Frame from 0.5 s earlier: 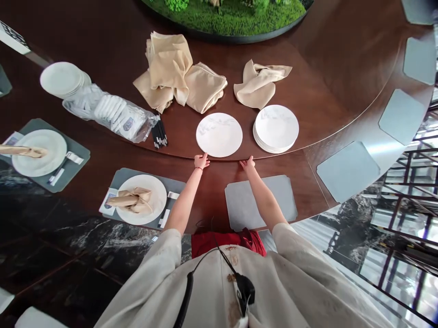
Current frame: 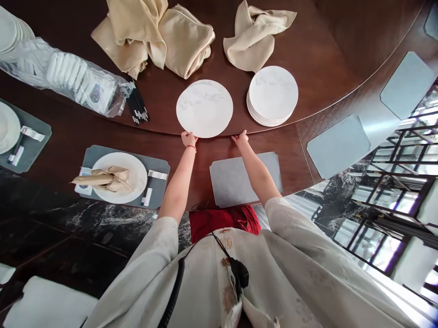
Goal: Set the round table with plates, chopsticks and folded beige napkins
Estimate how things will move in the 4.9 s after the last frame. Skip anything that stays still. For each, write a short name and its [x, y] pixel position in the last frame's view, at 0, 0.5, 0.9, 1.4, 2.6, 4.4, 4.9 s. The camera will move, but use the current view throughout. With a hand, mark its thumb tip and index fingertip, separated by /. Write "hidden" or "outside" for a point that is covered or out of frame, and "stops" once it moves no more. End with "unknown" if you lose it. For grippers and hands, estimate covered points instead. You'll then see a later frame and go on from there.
large white patterned plate: [205, 108] [219, 166] [245, 182] [251, 179] [200, 179] stops
gray placemat: [245, 179] [245, 179] [245, 179] [245, 179] [237, 175] [200, 180] [200, 180]
round wooden turntable: [205, 50] [205, 50] [205, 50] [205, 50] [205, 50] [269, 54] [293, 72]
clear plastic bag of wipes: [86, 82] [86, 82] [86, 82] [86, 82] [86, 82] hidden [190, 62]
left hand: [194, 131]/[189, 132] [192, 175]/[187, 174] [231, 154]/[233, 153] [241, 157]/[241, 152] [200, 174]/[198, 175] unknown
right hand: [245, 130]/[241, 131] [250, 144]/[246, 145] [246, 196]/[243, 198] [244, 199]/[244, 204] [268, 176]/[264, 178] [280, 163]/[273, 165] [289, 181]/[281, 182]

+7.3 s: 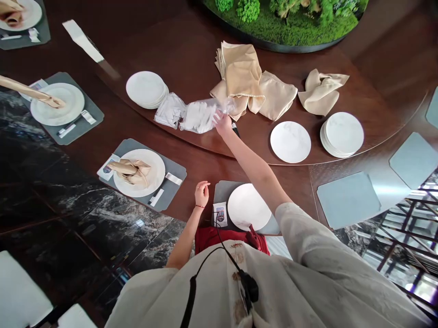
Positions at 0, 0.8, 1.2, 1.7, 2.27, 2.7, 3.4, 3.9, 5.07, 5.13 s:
wet wipe packet: [220, 215] [220, 215] [220, 215] [220, 215] [204, 219] [203, 221] [200, 222] [201, 224] [217, 224] [217, 224]
clear plastic bag of wipes: [204, 116] [247, 129] [263, 134] [273, 154] stops
white wavy chopstick rest: hidden [189, 124] [193, 127] [231, 203] [264, 243] [253, 242] [250, 241] [262, 233] [284, 215] [284, 215]
left hand: [205, 187]/[211, 183] [205, 153]/[208, 151] [193, 125]/[191, 126] [223, 201]/[223, 199] [202, 226]/[202, 210] [201, 227]/[202, 212] [201, 222]/[200, 213] [200, 229]/[199, 215] [230, 162]/[228, 161] [231, 160]/[229, 160]

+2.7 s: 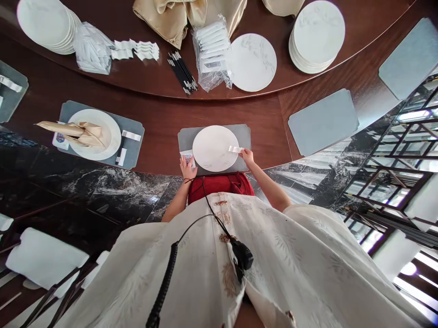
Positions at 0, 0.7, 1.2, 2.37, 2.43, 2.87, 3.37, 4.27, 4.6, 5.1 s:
wet wipe packet: [188, 159] [187, 162] [187, 162] [202, 151] stops
white wavy chopstick rest: [236, 149] [232, 150] [240, 137] [245, 105] stops
pair of black chopsticks: hidden hidden hidden hidden hidden hidden [215, 128] [241, 126] [245, 124] [242, 123]
left hand: [197, 167]/[191, 157] [194, 164]/[190, 159] [197, 168]/[189, 160] [180, 93]/[179, 93] [181, 91]/[179, 92] unknown
right hand: [239, 149]/[239, 151] [238, 150]/[236, 151] [244, 142]/[243, 142] [237, 119]/[235, 121] [233, 119]/[232, 121] [221, 119]/[221, 122] [219, 126]/[214, 125] [242, 135]/[241, 140] [246, 130]/[247, 132] [246, 128]/[246, 126]

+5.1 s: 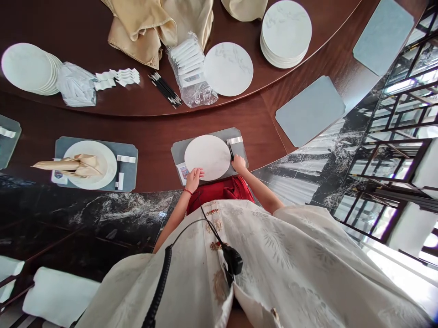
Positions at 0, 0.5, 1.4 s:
pair of black chopsticks: [232, 155] [238, 151] [239, 137]
left hand: [199, 167]/[202, 170] [166, 138]/[168, 139] [90, 120]/[89, 119]
right hand: [234, 161]/[235, 159] [238, 158]/[241, 156] [233, 142]/[233, 144]

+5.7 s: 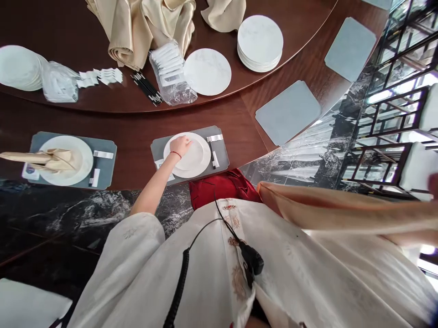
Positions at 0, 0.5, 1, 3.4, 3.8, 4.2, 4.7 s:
small white plate: [188, 153] [192, 179] stops
beige cloth napkin: hidden [399, 212] [288, 212] [257, 133] [221, 134] [217, 135] [218, 144]
left hand: [199, 140]/[191, 143] [298, 198]/[286, 189] [213, 200]/[202, 206] [215, 120]/[211, 121] [213, 154]/[214, 154] [236, 165]/[235, 169] [232, 180]/[232, 182]

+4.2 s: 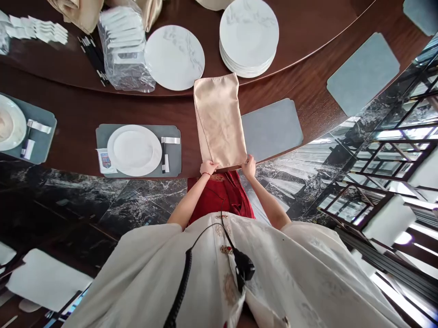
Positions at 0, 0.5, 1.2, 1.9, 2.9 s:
beige cloth napkin: [220, 123] [214, 132] [209, 135] [206, 142] [204, 144]
left hand: [218, 163]/[215, 166] [205, 174]/[205, 175] [202, 177]/[210, 173] [200, 177]/[201, 178] [190, 174]/[188, 172]
right hand: [244, 164]/[247, 155] [240, 172]/[233, 165] [238, 169]/[228, 173] [235, 166]/[235, 170] [236, 159]/[236, 160]

